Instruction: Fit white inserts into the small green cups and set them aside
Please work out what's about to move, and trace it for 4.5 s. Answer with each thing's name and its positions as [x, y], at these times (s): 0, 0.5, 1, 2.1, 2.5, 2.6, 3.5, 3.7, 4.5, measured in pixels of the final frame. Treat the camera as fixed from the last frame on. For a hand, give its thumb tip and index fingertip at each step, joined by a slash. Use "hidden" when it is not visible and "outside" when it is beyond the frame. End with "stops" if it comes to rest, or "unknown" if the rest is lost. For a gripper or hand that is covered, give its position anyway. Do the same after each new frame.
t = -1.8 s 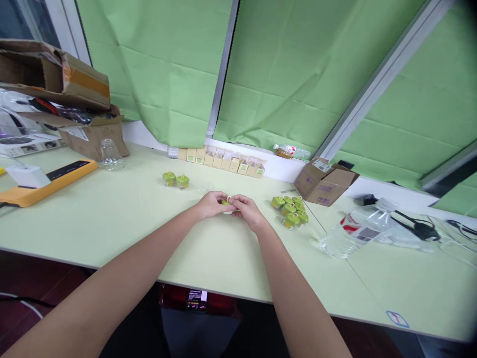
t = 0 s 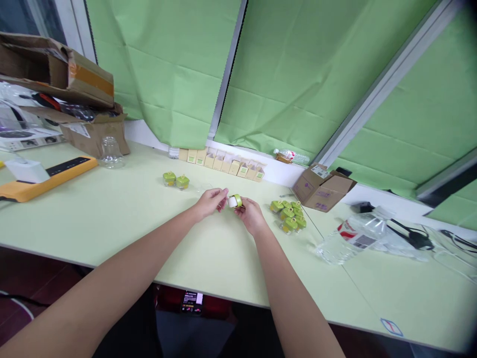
left hand: [230, 191]/[226, 200] [233, 197]/[229, 200] stops

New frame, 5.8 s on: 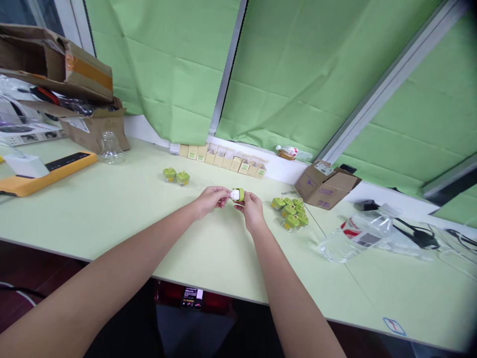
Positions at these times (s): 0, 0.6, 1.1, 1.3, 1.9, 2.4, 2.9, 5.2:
green cup lid: [241, 194] [237, 195] [242, 193] [239, 194] [245, 194] [233, 198] [226, 201] [171, 178]
small clear cup: hidden hidden hidden hidden [209, 188] [229, 206] hidden [171, 185]
left hand: [231, 196]/[232, 195] [224, 197]/[224, 196] [221, 190]/[216, 193] [231, 190]/[223, 198] [216, 189]/[215, 178] [229, 214]/[233, 200] [231, 212]/[235, 202] [223, 207]/[225, 204]
right hand: [243, 191]/[240, 194] [239, 192]/[236, 194] [243, 191]/[240, 193] [243, 191]/[240, 194] [250, 191]/[246, 194] [240, 191]/[236, 193] [230, 199]/[228, 200] unknown

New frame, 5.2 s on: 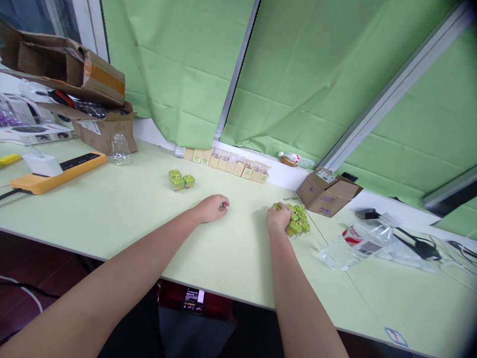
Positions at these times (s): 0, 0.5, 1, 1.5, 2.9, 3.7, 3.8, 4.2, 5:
green cup lid: hidden [227, 203] [245, 199] [228, 204] [232, 204] [225, 202] [226, 202] [226, 201] hidden
small clear cup: hidden [227, 209] [215, 194] [211, 194] stops
white insert: hidden hidden [242, 205] [234, 209] [235, 213] [237, 207] [238, 205] [238, 211] hidden
left hand: [226, 210]/[229, 208] [235, 212]/[234, 205] [219, 199]/[220, 187] [232, 208]/[241, 199] [231, 212]/[242, 203] [230, 204]/[232, 202] [230, 204]/[233, 202] [227, 201]/[232, 201] [234, 196]/[236, 197]

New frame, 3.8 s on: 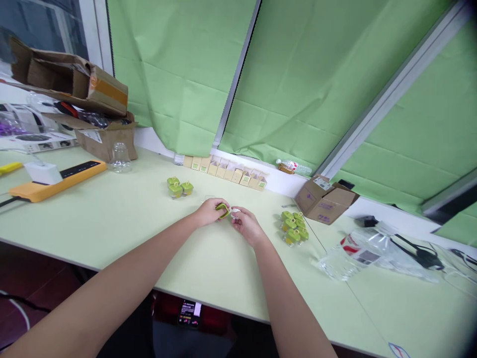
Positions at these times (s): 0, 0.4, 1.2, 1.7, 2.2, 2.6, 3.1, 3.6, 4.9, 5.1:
left hand: [228, 211]/[230, 210] [225, 209]/[230, 208] [231, 203]/[234, 205] [233, 203]/[238, 208] [233, 200]/[235, 205] [227, 199]/[228, 204] [232, 206]/[231, 208] [233, 210]/[233, 207] stops

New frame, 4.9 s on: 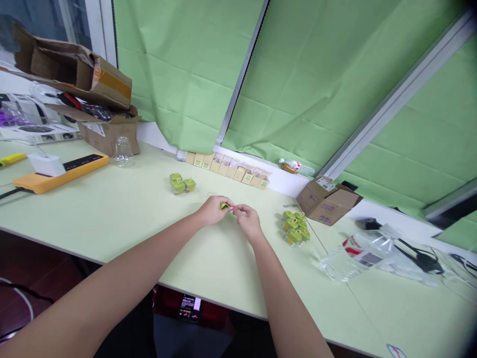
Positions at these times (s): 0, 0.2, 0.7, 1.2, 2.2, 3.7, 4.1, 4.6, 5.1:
green cup lid: [224, 205] [224, 205] [227, 212] [226, 208] [236, 207] [235, 203] [236, 205] [235, 204] [232, 199]
left hand: [232, 208]/[235, 207] [233, 208]/[235, 206] [231, 203]/[232, 208] [231, 195]/[231, 204] [239, 209]/[238, 204] [237, 205]/[238, 206] [236, 204]/[236, 206] [236, 202]/[238, 203] [231, 196]/[231, 197]
right hand: [235, 209]/[233, 210] [236, 210]/[234, 211] [246, 213]/[243, 214] [248, 206]/[244, 204] [237, 211]/[232, 210] [239, 206]/[235, 202] [234, 206]/[237, 202] [238, 203]/[238, 204] [241, 209]/[246, 207]

